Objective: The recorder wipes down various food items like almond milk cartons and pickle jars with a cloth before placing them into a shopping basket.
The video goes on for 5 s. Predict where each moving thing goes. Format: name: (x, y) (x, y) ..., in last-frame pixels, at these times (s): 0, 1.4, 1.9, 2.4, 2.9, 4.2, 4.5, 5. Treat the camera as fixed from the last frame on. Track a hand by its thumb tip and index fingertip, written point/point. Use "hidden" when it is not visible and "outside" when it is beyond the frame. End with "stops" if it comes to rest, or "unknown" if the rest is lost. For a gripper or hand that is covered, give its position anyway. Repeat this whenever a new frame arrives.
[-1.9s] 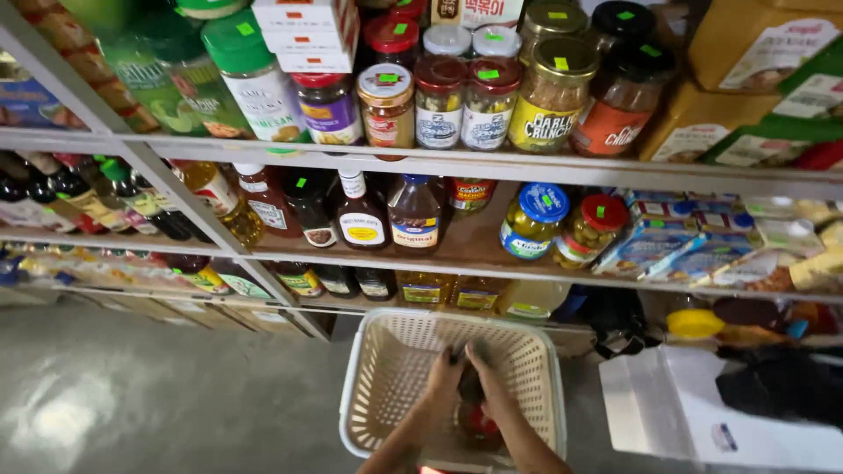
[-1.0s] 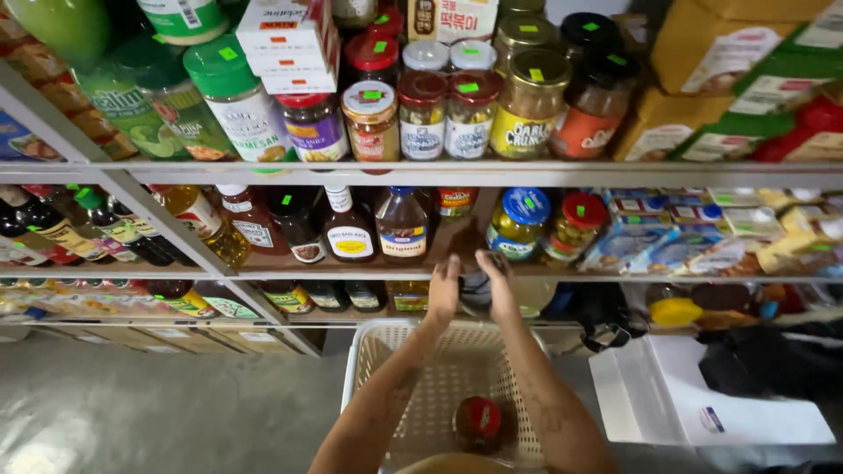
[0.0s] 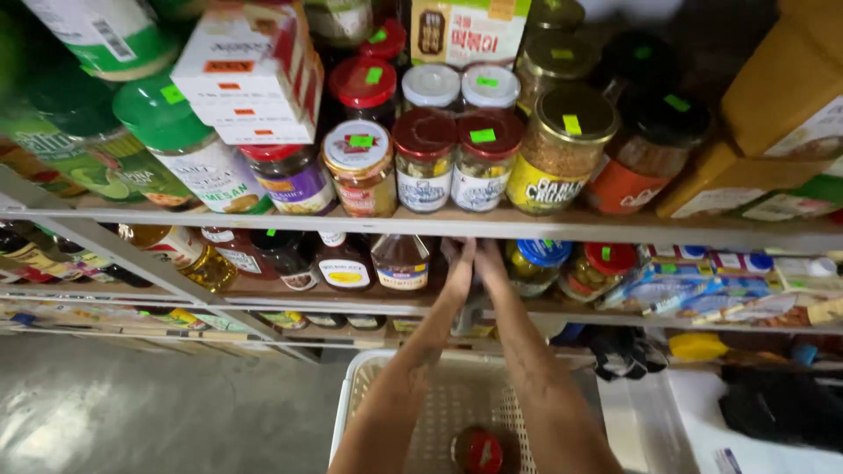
gray cleaning cloth: (469, 311) (506, 315) (489, 392) (473, 463) outside (474, 464) (474, 381) (463, 269)
large jalapeño jar with green sticker on its red lid: hidden (459, 268) (463, 312) (440, 412) (417, 464) (454, 412) stops
left hand: (470, 228)/(445, 234) (424, 258)/(457, 266) (438, 299)/(430, 289) (419, 395)/(420, 387) (394, 433)/(419, 451) (468, 427)/(462, 419) (474, 404)/(458, 368) (460, 314)/(458, 304)
right hand: (471, 245)/(486, 233) (455, 259)/(475, 219) (472, 337)/(471, 294) (454, 442)/(457, 390) outside/(421, 444) (455, 405)/(470, 398) (476, 362)/(498, 348) (459, 284)/(465, 284)

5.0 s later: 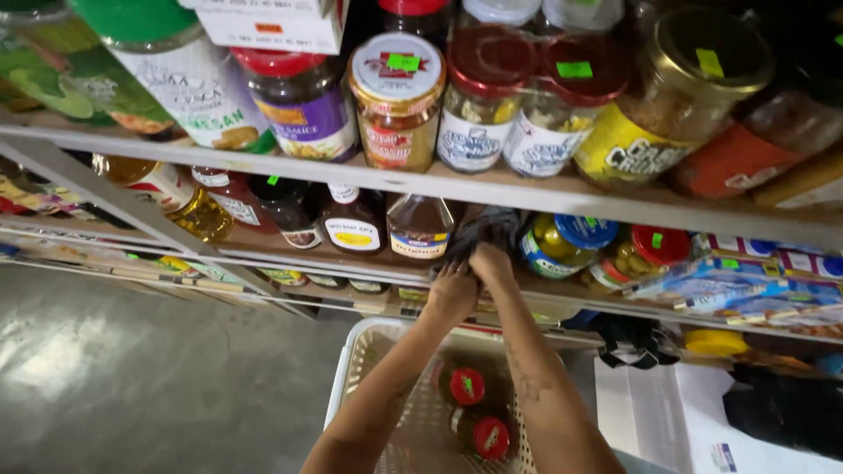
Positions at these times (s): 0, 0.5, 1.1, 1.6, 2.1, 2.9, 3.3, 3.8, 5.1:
gray cleaning cloth: (479, 237) (472, 253) (490, 343) (474, 363) (460, 362) (472, 350) (461, 362) (492, 398) (503, 346)
large jalapeño jar with green sticker on its red lid: (460, 382) (460, 382) (460, 382) (460, 353) (442, 359) (454, 391) (445, 401) (439, 356) (461, 361)
left hand: (477, 285)/(475, 274) (474, 277)/(467, 274) (470, 370)/(483, 369) (452, 405)/(444, 397) (439, 377)/(436, 360) (405, 332)/(467, 336) (388, 347)/(447, 338) (371, 318)/(429, 311) (402, 318)/(436, 339)
right hand: (474, 253)/(480, 254) (463, 219)/(470, 219) (515, 350)/(496, 343) (479, 381)/(474, 347) (467, 387)/(463, 353) (496, 353)/(500, 320) (472, 337)/(470, 316) (507, 355)/(502, 336) (466, 353)/(501, 287)

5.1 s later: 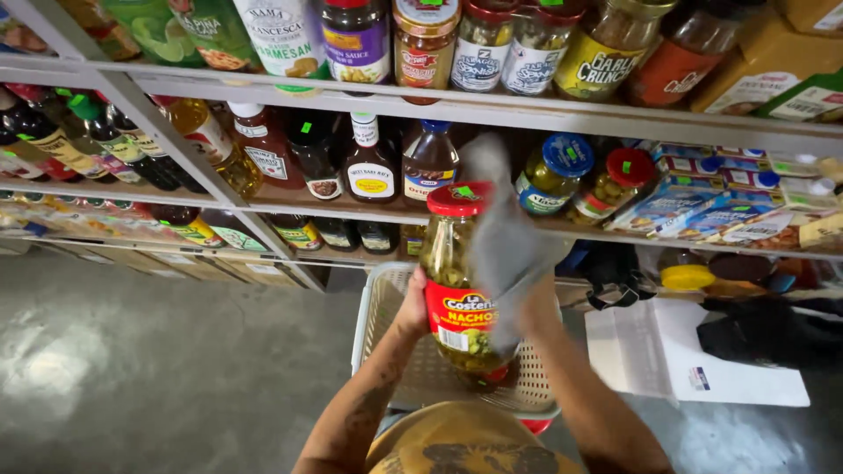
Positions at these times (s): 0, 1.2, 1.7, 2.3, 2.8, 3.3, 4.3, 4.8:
gray cleaning cloth: (504, 244) (545, 316) (517, 181) (532, 259) (513, 221) (491, 178) (478, 340) (508, 248)
large jalapeño jar with green sticker on its red lid: (466, 280) (468, 269) (476, 273) (475, 264) (513, 239) (483, 271) (507, 246) (469, 251)
left hand: (411, 251)/(442, 270) (405, 246)/(446, 254) (415, 246)/(454, 259) (417, 242)/(452, 254) (475, 280)/(460, 189) (417, 240)/(462, 248) (460, 273)/(464, 195) (413, 228)/(461, 243)
right hand: (473, 252)/(500, 194) (545, 285)/(561, 276) (501, 247)/(504, 241) (520, 246)/(519, 236) (515, 297)/(560, 272) (508, 236)/(524, 200) (531, 259)/(515, 244) (481, 305)/(486, 264)

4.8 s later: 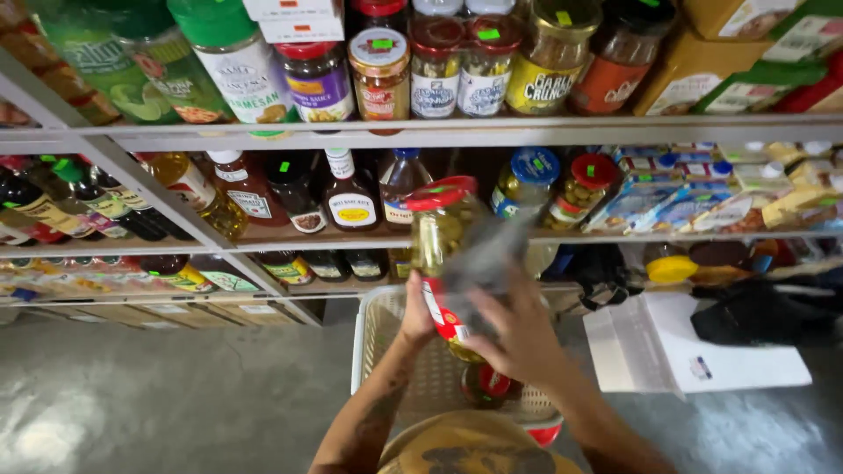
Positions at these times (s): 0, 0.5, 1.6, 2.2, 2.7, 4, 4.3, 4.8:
gray cleaning cloth: (487, 261) (473, 259) (487, 192) (464, 354) (525, 319) hidden hidden hidden
large jalapeño jar with green sticker on its red lid: (454, 267) (443, 267) (465, 270) (451, 247) (435, 246) (483, 222) (477, 219) (484, 200)
left hand: (398, 252)/(446, 261) (389, 250)/(430, 250) (407, 262)/(443, 270) (399, 273)/(418, 250) (393, 270)/(403, 243) (468, 239)/(460, 177) (465, 237)/(454, 176) (468, 223)/(451, 178)
right hand: (469, 318)/(467, 278) (465, 305)/(459, 282) (485, 246)/(505, 211) (509, 280)/(483, 275) (536, 322)/(535, 309) (484, 240)/(514, 193) (491, 237)/(508, 197) (473, 234)/(514, 195)

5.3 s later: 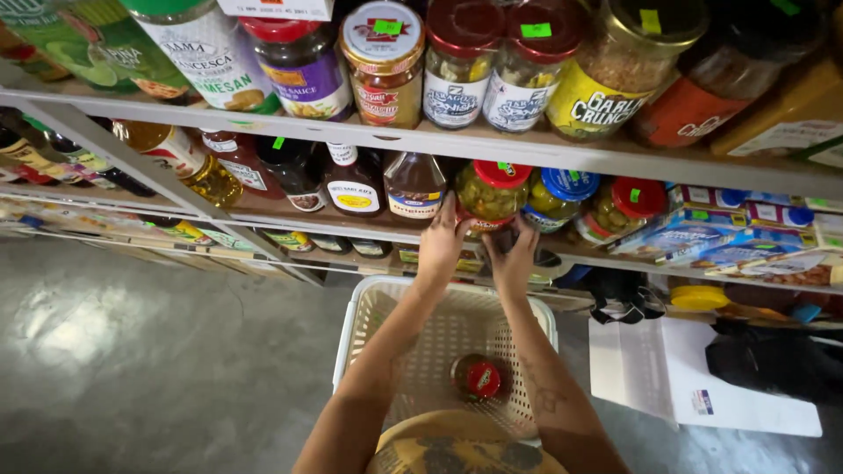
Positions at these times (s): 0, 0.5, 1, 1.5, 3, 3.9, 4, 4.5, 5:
gray cleaning cloth: (501, 245) (471, 285) (481, 259) (479, 256) (480, 353) (529, 302) (472, 284) (515, 295) (530, 342)
large jalapeño jar with green sticker on its red lid: (490, 195) (485, 190) (486, 176) (482, 182) (472, 164) stops
large red-lidded jalapeño jar with green sticker on the glass: (477, 377) (477, 377) (477, 377) (477, 377) (475, 367) (490, 313) (482, 333) (472, 307) (466, 289)
left hand: (479, 225)/(452, 195) (476, 227)/(459, 204) (486, 198)/(463, 182) (493, 185)/(477, 188) (468, 378)/(466, 322) (434, 280)/(469, 299) (431, 277)/(469, 297) (430, 293)/(443, 284) (392, 254)/(447, 266)
right hand: (476, 236)/(515, 213) (469, 255)/(496, 215) (479, 208)/(502, 184) (481, 218)/(498, 184) (494, 392)/(488, 353) (518, 321)/(533, 270) (448, 342)/(445, 310) (516, 286)/(507, 268) (512, 285)/(490, 279)

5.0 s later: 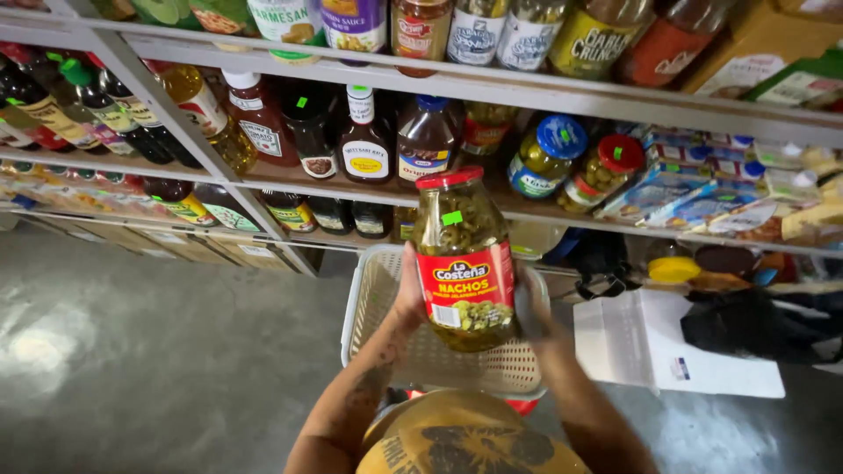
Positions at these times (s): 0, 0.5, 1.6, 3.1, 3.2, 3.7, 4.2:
gray cleaning cloth: (526, 305) (521, 317) (506, 256) (517, 312) (511, 313) (466, 224) (477, 225)
large red-lidded jalapeño jar with green sticker on the glass: (465, 261) (487, 235) (447, 246) (501, 210) (495, 214) (459, 245) (450, 226)
left hand: (399, 224)/(448, 239) (468, 289)/(444, 192) (400, 227)/(438, 242) (510, 271)/(451, 175) (479, 247)/(448, 188) (432, 230)/(440, 213) (416, 224)/(433, 217)
right hand: (509, 252)/(488, 249) (536, 263)/(514, 251) (494, 264)/(498, 237) (538, 251)/(526, 234) (533, 258)/(528, 233) (459, 248)/(463, 204) (445, 255)/(446, 210)

